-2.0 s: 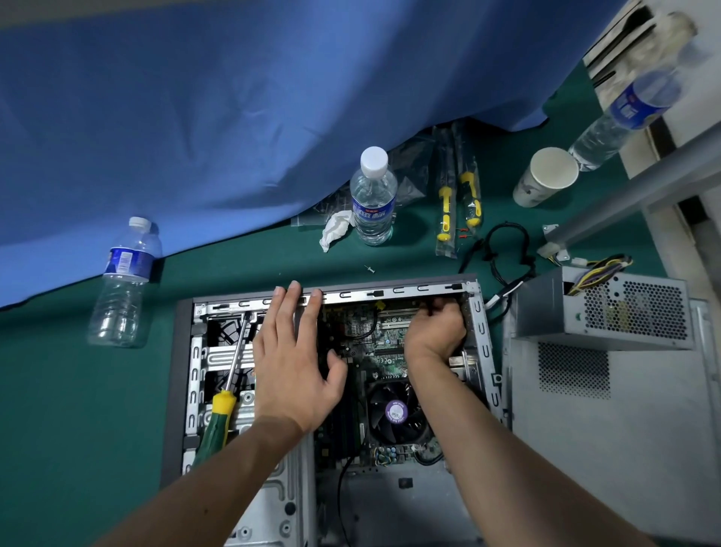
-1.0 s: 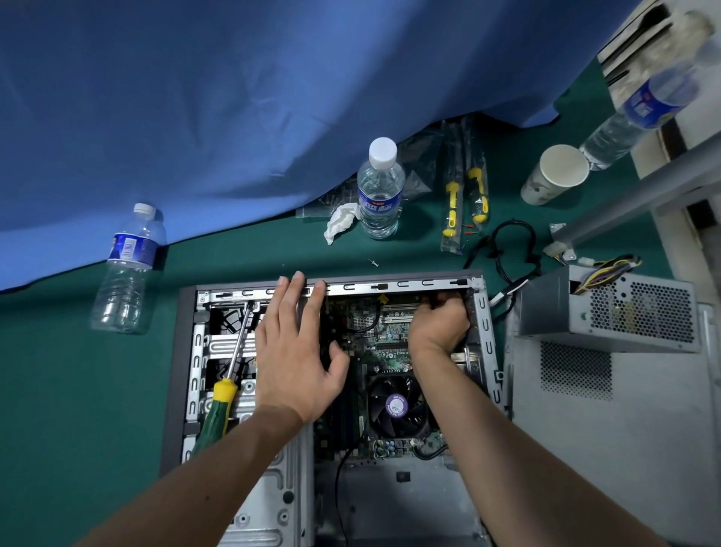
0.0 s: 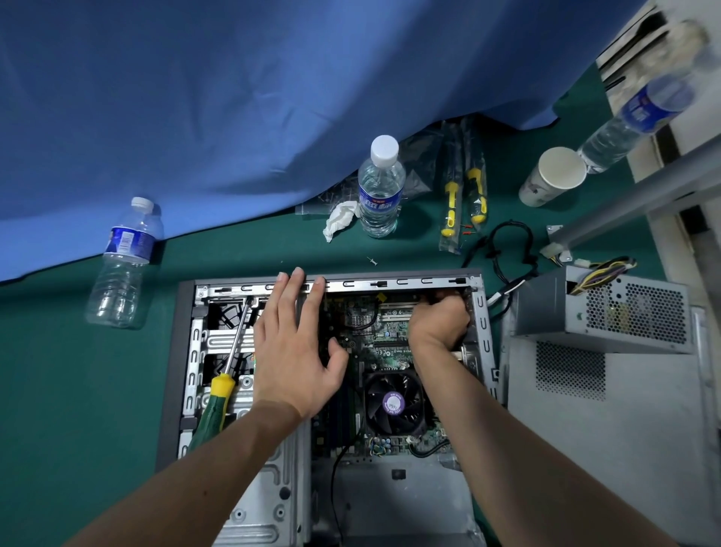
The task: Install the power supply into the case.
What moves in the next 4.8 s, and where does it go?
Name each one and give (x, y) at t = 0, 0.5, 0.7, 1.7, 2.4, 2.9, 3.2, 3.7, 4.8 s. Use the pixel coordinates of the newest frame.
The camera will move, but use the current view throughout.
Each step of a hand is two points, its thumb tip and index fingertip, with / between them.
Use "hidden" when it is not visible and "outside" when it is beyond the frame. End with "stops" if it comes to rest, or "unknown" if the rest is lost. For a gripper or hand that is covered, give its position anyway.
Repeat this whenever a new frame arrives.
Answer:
left hand: (332, 339)/(314, 282) (332, 340)/(315, 281) (333, 339)/(315, 280) (332, 339)/(314, 281) (333, 339)/(314, 281) (330, 343)/(327, 296) (421, 329)/(407, 313) (432, 300)/(411, 306) (421, 303)/(410, 302)
right hand: (425, 300)/(432, 301) (423, 299)/(429, 306) (422, 295)/(429, 302) (421, 295)/(430, 302) (408, 329)/(415, 304) (458, 256)/(450, 279) (490, 252)/(474, 274) (493, 250)/(479, 279) (487, 250)/(476, 277)

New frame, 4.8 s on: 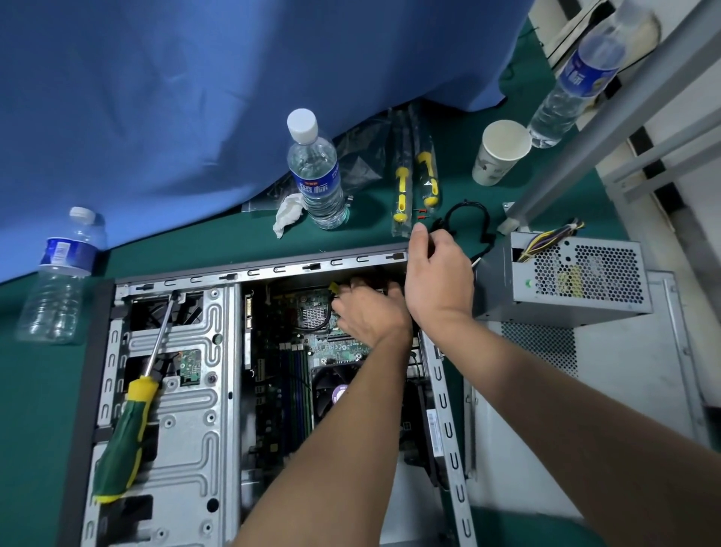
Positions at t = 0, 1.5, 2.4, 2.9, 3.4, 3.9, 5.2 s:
left hand: (373, 290)/(364, 291) (380, 290)/(368, 291) (383, 285)/(368, 289) (378, 286)/(367, 285) (379, 288)/(366, 290) (380, 283)/(368, 291) (323, 351)/(316, 354)

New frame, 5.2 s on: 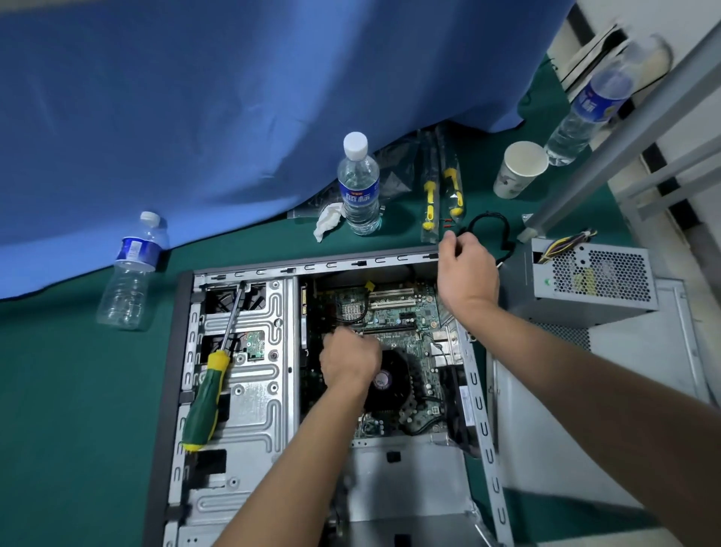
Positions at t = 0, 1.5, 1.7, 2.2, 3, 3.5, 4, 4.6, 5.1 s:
black cable with yellow connector: (362, 316) (330, 280) (335, 280) (337, 285) (321, 300) (319, 292) stops
left hand: (363, 339)/(355, 343) (331, 282)/(351, 297) (335, 283)/(351, 303) (355, 285)/(338, 288) (309, 305)/(321, 296) (330, 293)/(316, 292) (328, 291)/(320, 295) stops

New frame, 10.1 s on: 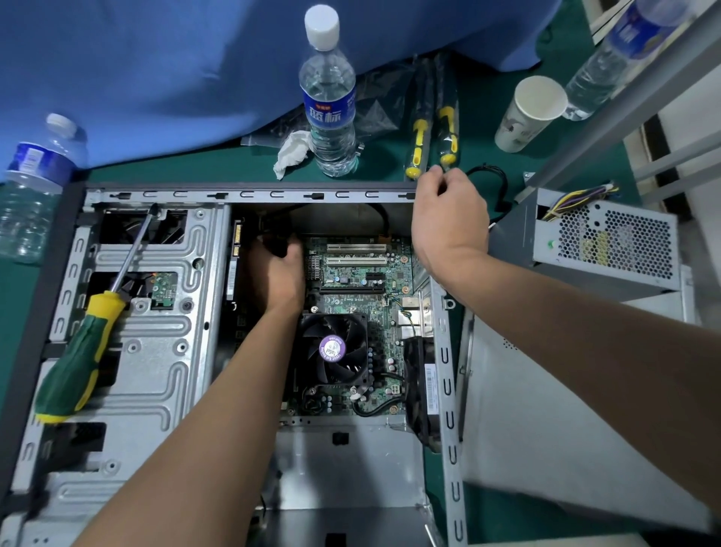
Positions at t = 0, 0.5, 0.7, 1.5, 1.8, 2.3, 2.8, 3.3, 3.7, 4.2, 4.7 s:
thin black cable with green connector: hidden hidden hidden hidden hidden hidden hidden (266, 420) (266, 420) (266, 420) (265, 440)
left hand: (288, 235)/(272, 240) (289, 227)/(265, 236) (278, 226)/(256, 234) (285, 245)/(277, 249) (281, 240)/(273, 246) (282, 235)/(278, 240) (283, 237)/(284, 245) (212, 314)/(219, 264) (194, 323)/(196, 271) stops
right hand: (441, 166)/(431, 195) (441, 166)/(431, 195) (439, 166)/(429, 195) (441, 165)/(430, 195) (440, 167)/(431, 199) (439, 171)/(432, 204) (439, 169)/(431, 204) (442, 165)/(430, 198) (435, 167)/(440, 179) (275, 445)/(250, 432) (214, 408)/(195, 380)

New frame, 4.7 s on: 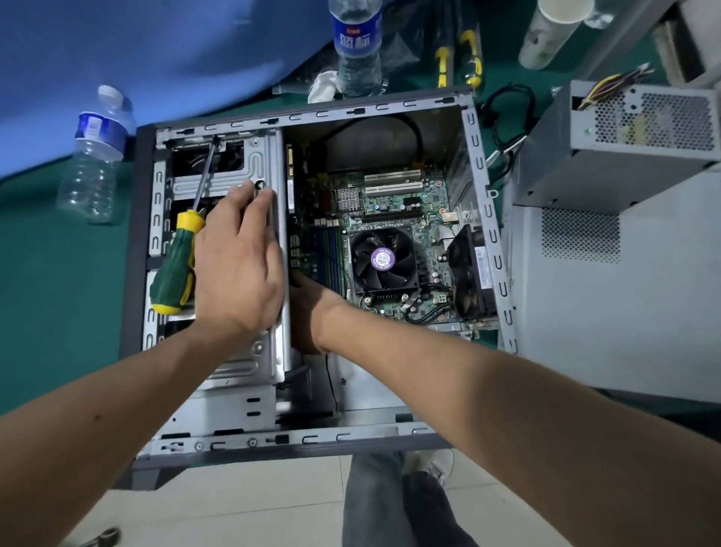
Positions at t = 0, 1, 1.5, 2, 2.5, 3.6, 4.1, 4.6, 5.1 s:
thin black cable with green connector: (327, 356) (332, 325) (326, 340) (328, 337) (333, 323) (331, 360) (344, 277) stops
right hand: (281, 326)/(259, 307) (309, 297)/(335, 287) (339, 312)/(335, 320) (319, 316)/(322, 320) (336, 280)/(329, 292) (316, 324)/(304, 320) (300, 324)/(287, 314) (298, 308)/(288, 309) (301, 316)/(291, 316)

